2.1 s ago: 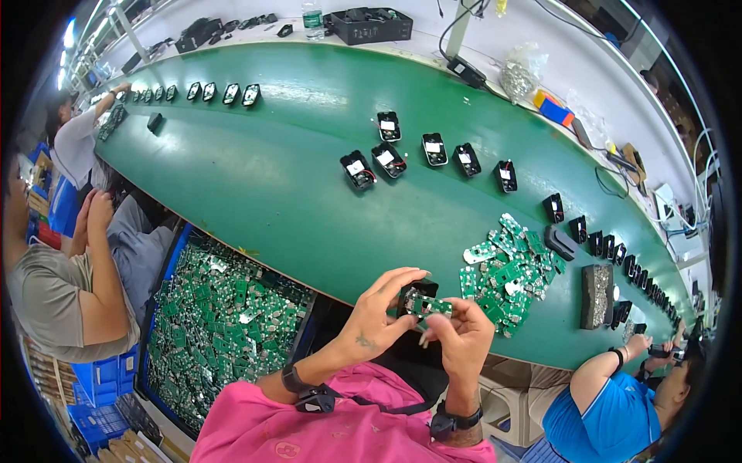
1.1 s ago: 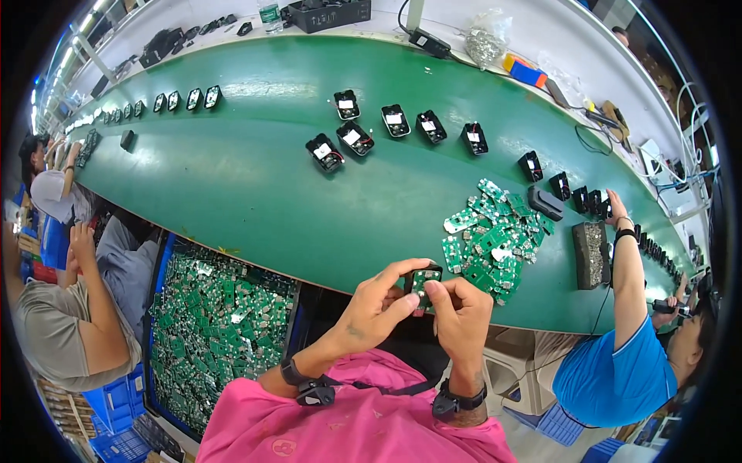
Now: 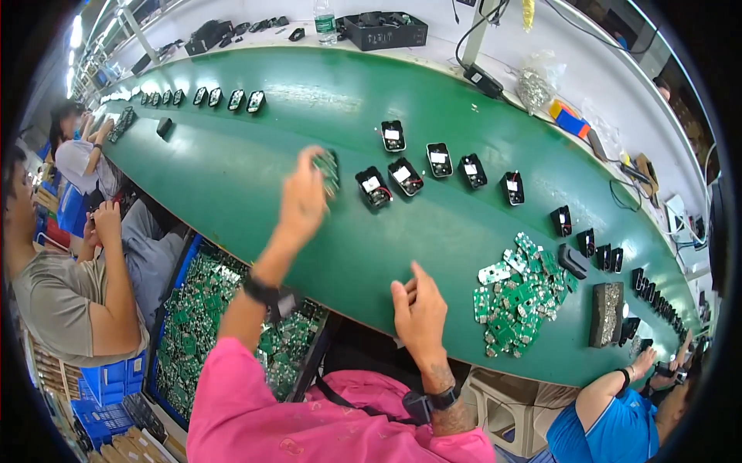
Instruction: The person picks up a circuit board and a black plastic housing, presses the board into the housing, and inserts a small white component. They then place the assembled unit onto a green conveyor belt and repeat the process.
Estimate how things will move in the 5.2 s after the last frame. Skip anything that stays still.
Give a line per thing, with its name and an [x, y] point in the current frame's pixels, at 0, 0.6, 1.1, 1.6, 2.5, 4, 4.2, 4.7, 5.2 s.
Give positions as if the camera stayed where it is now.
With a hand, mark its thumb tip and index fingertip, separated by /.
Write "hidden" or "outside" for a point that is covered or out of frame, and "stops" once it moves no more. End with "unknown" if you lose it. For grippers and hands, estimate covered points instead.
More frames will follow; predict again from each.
black plastic housing: [328, 171] [298, 115] stops
green circuit board: [326, 171] [298, 113] stops
black plastic housing: [373, 188] [373, 188] [382, 190] [443, 307] [438, 333] [448, 330] [452, 331] [454, 331] [450, 326]
green circuit board: hidden hidden hidden [427, 331] [438, 344] [442, 338] [444, 339] stops
left hand: [321, 171]/[326, 156] [304, 142]/[294, 117] [391, 210]/[371, 173] [430, 323]/[447, 283] [429, 358]/[439, 308] [431, 344]/[445, 302] [431, 343]/[450, 302] [436, 347]/[458, 306] [431, 345]/[460, 310]
right hand: [397, 284]/[414, 264] [498, 293]/[499, 277] [501, 268]/[507, 261] [438, 334]/[439, 328] [448, 349]/[457, 336] [451, 349]/[454, 347] [450, 348]/[453, 348] [449, 350]/[452, 350] [445, 348]/[447, 346]

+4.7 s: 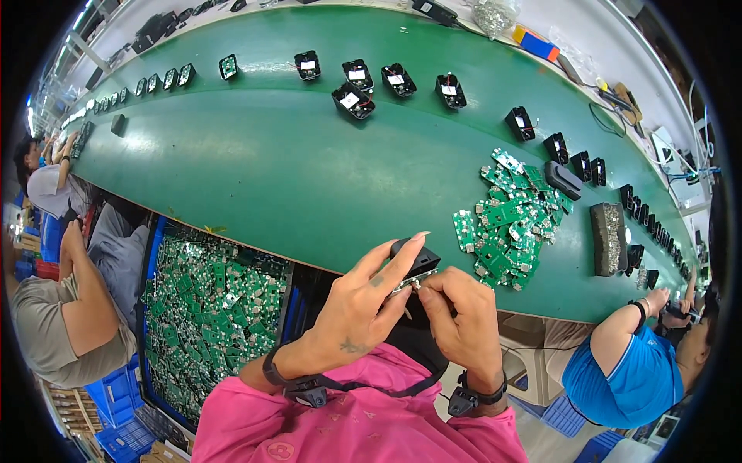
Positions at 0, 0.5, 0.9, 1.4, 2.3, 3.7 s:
black plastic housing: [414, 259] [411, 255] [392, 257] [388, 275] [418, 280] [412, 254]
green circuit board: [415, 279] [418, 273] [396, 269] [402, 276] [411, 301] [412, 259]
left hand: [405, 289]/[421, 232] [402, 288]/[427, 238] [400, 280]/[410, 231] [409, 291]/[415, 240] [410, 286]/[429, 242] [403, 257]/[410, 233]
right hand: [423, 292]/[427, 291] [419, 290]/[421, 286] [421, 280]/[426, 272] [434, 272]/[441, 265] [425, 291]/[433, 296] [419, 259]/[426, 238]

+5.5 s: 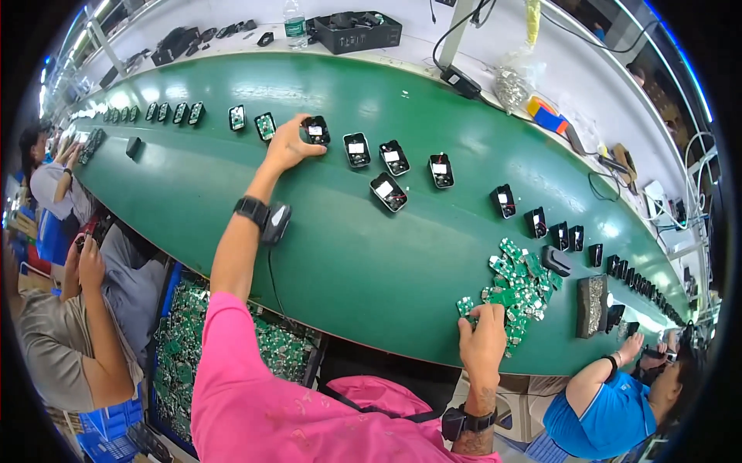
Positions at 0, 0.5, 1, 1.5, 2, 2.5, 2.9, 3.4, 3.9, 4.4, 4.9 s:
black plastic housing: [315, 131] [363, 280] [448, 340] [457, 356] [447, 351] [459, 340] [459, 343] [472, 352] stops
green circuit board: [467, 307] [464, 311] [442, 323] [429, 330] [428, 327] [437, 332] [439, 338] [445, 344] stops
left hand: [323, 150]/[310, 117] [366, 302]/[369, 242] [420, 347]/[450, 311] [434, 363]/[431, 298] [427, 341]/[435, 310] [426, 343]/[425, 298] [428, 346]/[425, 298] [434, 354]/[439, 304] unknown
right hand: [463, 320]/[477, 309] [464, 314]/[473, 301] [461, 322]/[449, 343] [444, 332]/[444, 351] [442, 334]/[449, 348] [438, 344]/[437, 338] [446, 347]/[446, 345] [453, 352]/[457, 351] [455, 353]/[456, 352] [456, 352]/[461, 349] [450, 347]/[454, 344]

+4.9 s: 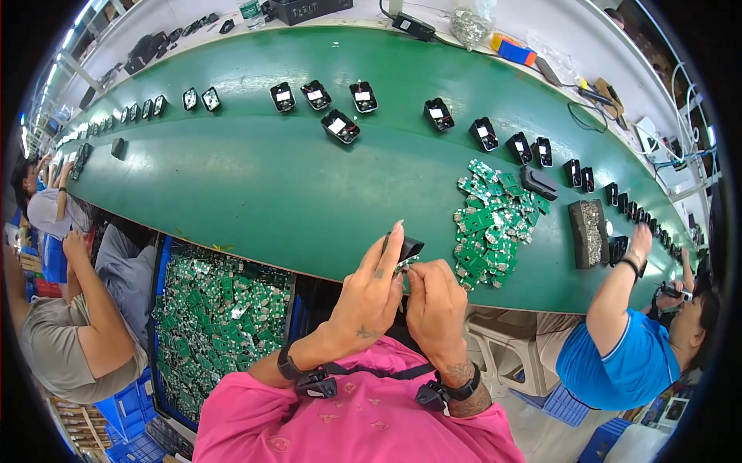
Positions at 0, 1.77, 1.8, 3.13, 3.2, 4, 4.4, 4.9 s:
black plastic housing: [405, 250] [426, 273] [427, 273] [405, 237] [395, 230] [243, 90] [232, 92] [232, 92]
green circuit board: [406, 263] [424, 280] [425, 280] [405, 240] [394, 232] [242, 89] [232, 91] [232, 91]
black plastic housing: [283, 97] [283, 97] [283, 97] [283, 97] [283, 97] [283, 97] [238, 74] [305, 197]
left hand: [398, 277]/[394, 221] [406, 283]/[411, 249] [406, 281]/[411, 248] [393, 252]/[399, 221] [386, 244]/[391, 213] [245, 102]/[227, 82] [281, 111]/[268, 90] [331, 215]/[332, 185]
right hand: [410, 272]/[413, 269] [425, 275]/[432, 288] [426, 275]/[433, 287] [410, 243]/[410, 217] [403, 234]/[403, 210] [474, 251]/[481, 240] [483, 199]/[486, 194] [479, 227]/[467, 217]

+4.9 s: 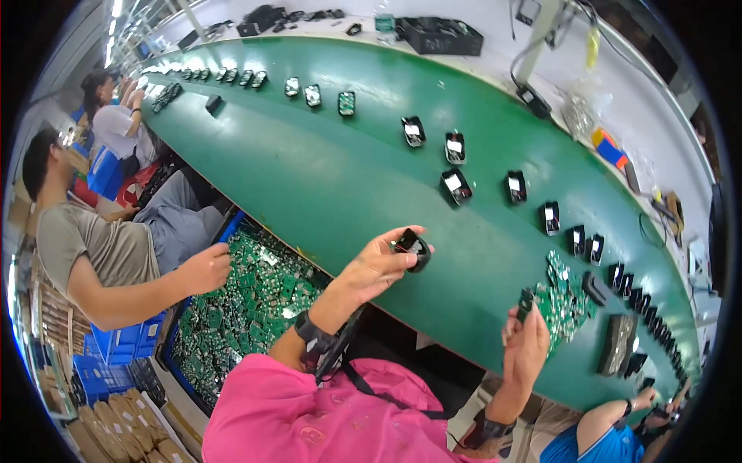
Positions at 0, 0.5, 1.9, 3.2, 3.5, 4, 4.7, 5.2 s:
black plastic housing: [413, 249] [469, 340] [487, 340] [487, 357] [488, 356] [497, 343] [487, 333] [484, 343]
green circuit board: [525, 306] [485, 345] [475, 340] [482, 350] [486, 350] [489, 343] [485, 340] [475, 344]
left hand: [411, 260]/[418, 232] [472, 341]/[487, 319] [473, 352]/[491, 316] [466, 366]/[498, 333] [472, 356]/[496, 332] [482, 348]/[499, 322] [479, 356]/[493, 311] [479, 356]/[491, 323]
right hand: [531, 310]/[524, 298] [469, 362]/[494, 337] [477, 357]/[489, 337] [490, 368]/[502, 341] [493, 363]/[503, 345] [489, 356]/[497, 352] [506, 342]/[504, 338] [489, 340]/[491, 335]

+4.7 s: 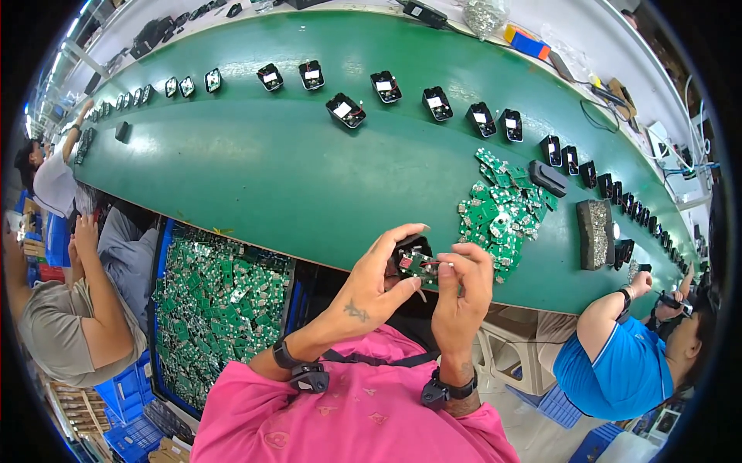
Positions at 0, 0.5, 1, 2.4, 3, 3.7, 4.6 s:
black plastic housing: [410, 257] [414, 268] [405, 252] [402, 254] [414, 252] [417, 241] [397, 214]
green circuit board: [419, 266] [409, 273] [413, 259] [407, 262] [423, 267] [416, 256] [397, 217]
left hand: [418, 286]/[419, 230] [418, 286]/[424, 245] [406, 274]/[409, 229] [404, 280]/[411, 234] [412, 267]/[431, 237] [399, 257]/[416, 219] [380, 216]/[389, 187]
right hand: [444, 262]/[442, 258] [424, 264]/[422, 258] [423, 269]/[425, 263] [415, 267]/[422, 265] [436, 257]/[434, 275] [426, 249]/[433, 258] [400, 205]/[401, 185]

